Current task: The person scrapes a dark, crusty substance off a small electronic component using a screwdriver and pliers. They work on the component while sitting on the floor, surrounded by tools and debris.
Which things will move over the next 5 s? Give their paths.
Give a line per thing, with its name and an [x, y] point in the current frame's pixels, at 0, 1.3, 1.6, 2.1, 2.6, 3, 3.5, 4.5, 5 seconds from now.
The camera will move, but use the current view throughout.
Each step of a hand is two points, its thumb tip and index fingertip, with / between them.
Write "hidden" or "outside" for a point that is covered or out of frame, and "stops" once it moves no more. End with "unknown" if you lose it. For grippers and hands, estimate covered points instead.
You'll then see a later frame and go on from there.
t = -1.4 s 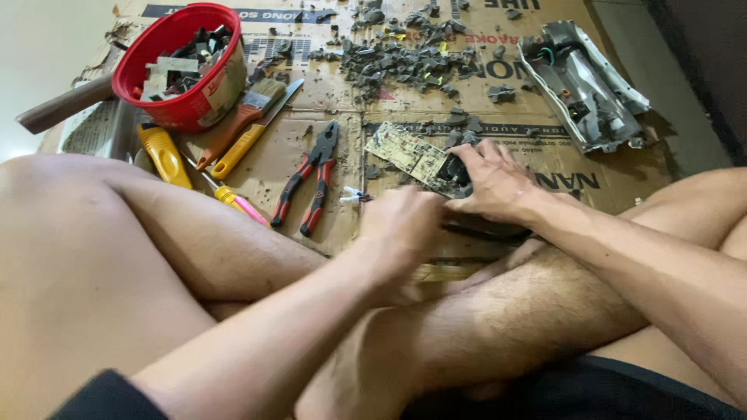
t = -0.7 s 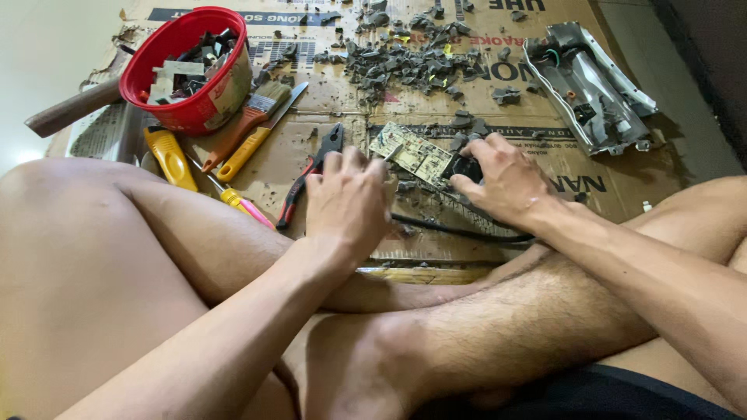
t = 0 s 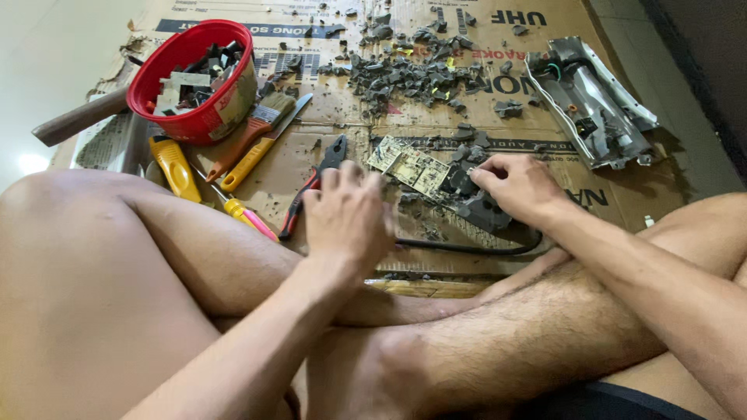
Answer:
circuit board with grey backing and black cable: [434, 177] [422, 170] [421, 166] [430, 174] [447, 149] [460, 158] [469, 149] [454, 150] [446, 161]
small amber-handled flat screwdriver: [377, 194] [412, 210] [405, 199] [406, 207] [401, 208] [419, 217] stops
yellow and red screwdriver: [239, 212] [239, 212] [239, 212] [239, 212] [239, 212] [239, 212] [275, 236] [404, 226] [414, 238]
left hand: [384, 216]/[373, 196] [413, 218]/[411, 217] [406, 207]/[409, 199] [409, 215]/[410, 203] [399, 231]/[397, 224] [322, 180]/[309, 169] [281, 205]/[262, 189] [408, 234]/[410, 218] [410, 247]/[399, 245]
right hand: [474, 177]/[474, 176] [441, 193]/[476, 177] [467, 202]/[479, 151] [470, 192]/[504, 170] [488, 173]/[511, 157] [468, 198]/[496, 184] [474, 176]/[488, 168] [483, 185]/[495, 164] [475, 213]/[486, 168]

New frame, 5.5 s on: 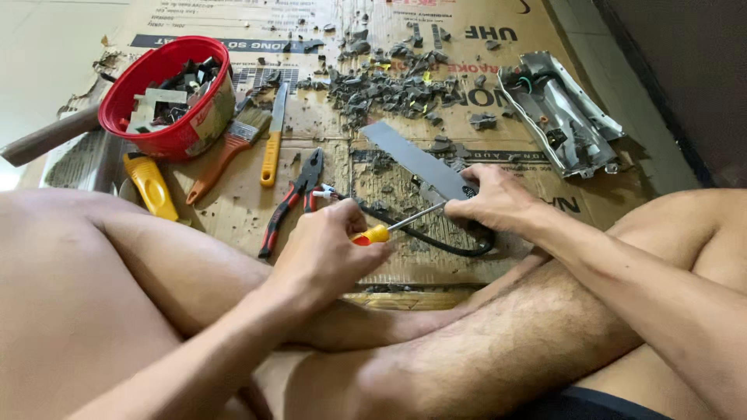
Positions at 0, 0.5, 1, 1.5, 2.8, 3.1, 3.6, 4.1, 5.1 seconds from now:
yellow and red screwdriver: [376, 234] [383, 245] [373, 245] stops
left hand: [392, 249]/[365, 239] [389, 257]/[371, 251] [383, 255]/[358, 263] [389, 259]/[363, 249] [375, 268]/[358, 242] [383, 255]/[362, 249] [376, 262]/[363, 238] [380, 259]/[364, 251] [373, 262]/[364, 258]

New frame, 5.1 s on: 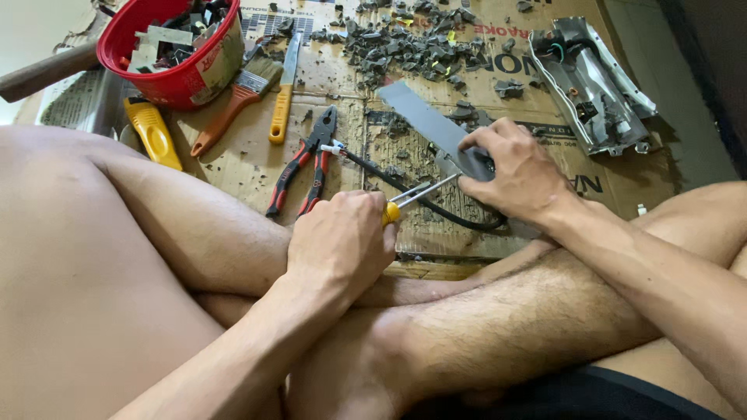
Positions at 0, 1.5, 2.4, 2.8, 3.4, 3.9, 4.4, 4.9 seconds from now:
yellow and red screwdriver: [391, 211] [382, 206] [365, 175] [364, 178] [395, 210] [405, 209] [407, 221] [399, 212]
left hand: [387, 227]/[376, 224] [382, 221]/[372, 218] [423, 196]/[417, 197] [190, 25]/[187, 13] [380, 230]/[381, 215] [395, 235]/[391, 218] [417, 206]/[418, 233] [414, 214]/[392, 237]
right hand: [456, 176]/[468, 148] [478, 209]/[472, 216] [433, 180]/[420, 197] [441, 194]/[480, 143] [473, 177]/[485, 140] [467, 181]/[479, 140] [464, 185]/[477, 142] [459, 189]/[477, 144]

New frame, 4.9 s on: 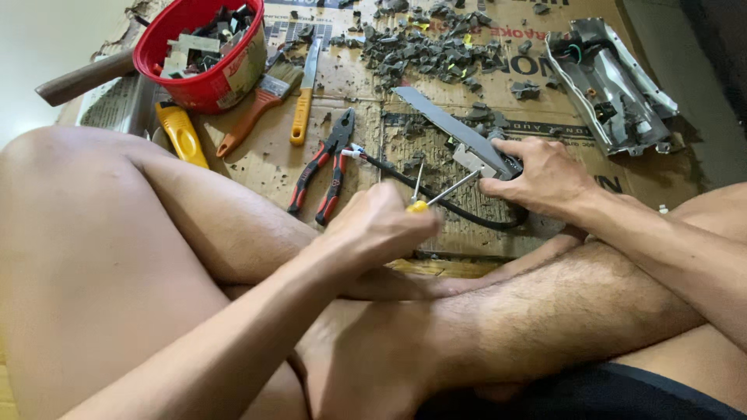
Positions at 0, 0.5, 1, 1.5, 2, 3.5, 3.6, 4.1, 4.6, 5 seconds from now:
yellow and red screwdriver: [417, 209] [416, 213] [414, 217] [414, 217] [412, 216] [406, 209] stops
left hand: [432, 210]/[410, 233] [428, 232]/[403, 216] [424, 232]/[403, 210] [405, 240]/[396, 203] [420, 188]/[427, 221] [415, 221]/[396, 206] [401, 211]/[388, 208] [408, 214]/[386, 213] [411, 225]/[390, 190] [406, 226]/[391, 194]

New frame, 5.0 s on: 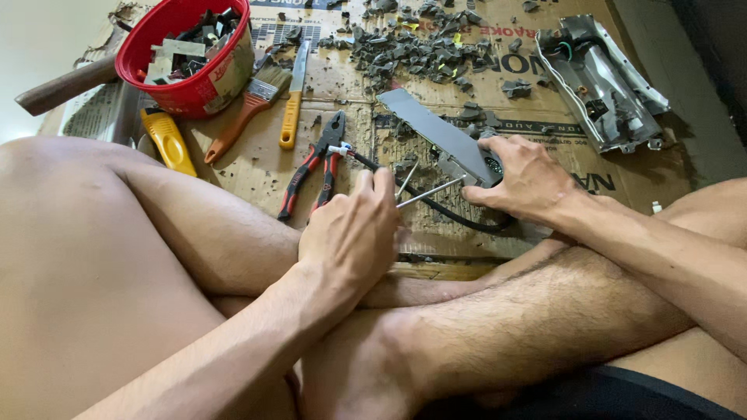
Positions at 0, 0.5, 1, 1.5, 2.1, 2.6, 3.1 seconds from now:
left hand: [398, 230]/[382, 197] [389, 215]/[383, 191] [388, 219]/[381, 198] [397, 211]/[379, 200] [401, 210]/[373, 218] [407, 213]/[378, 203] [388, 217]/[374, 192]

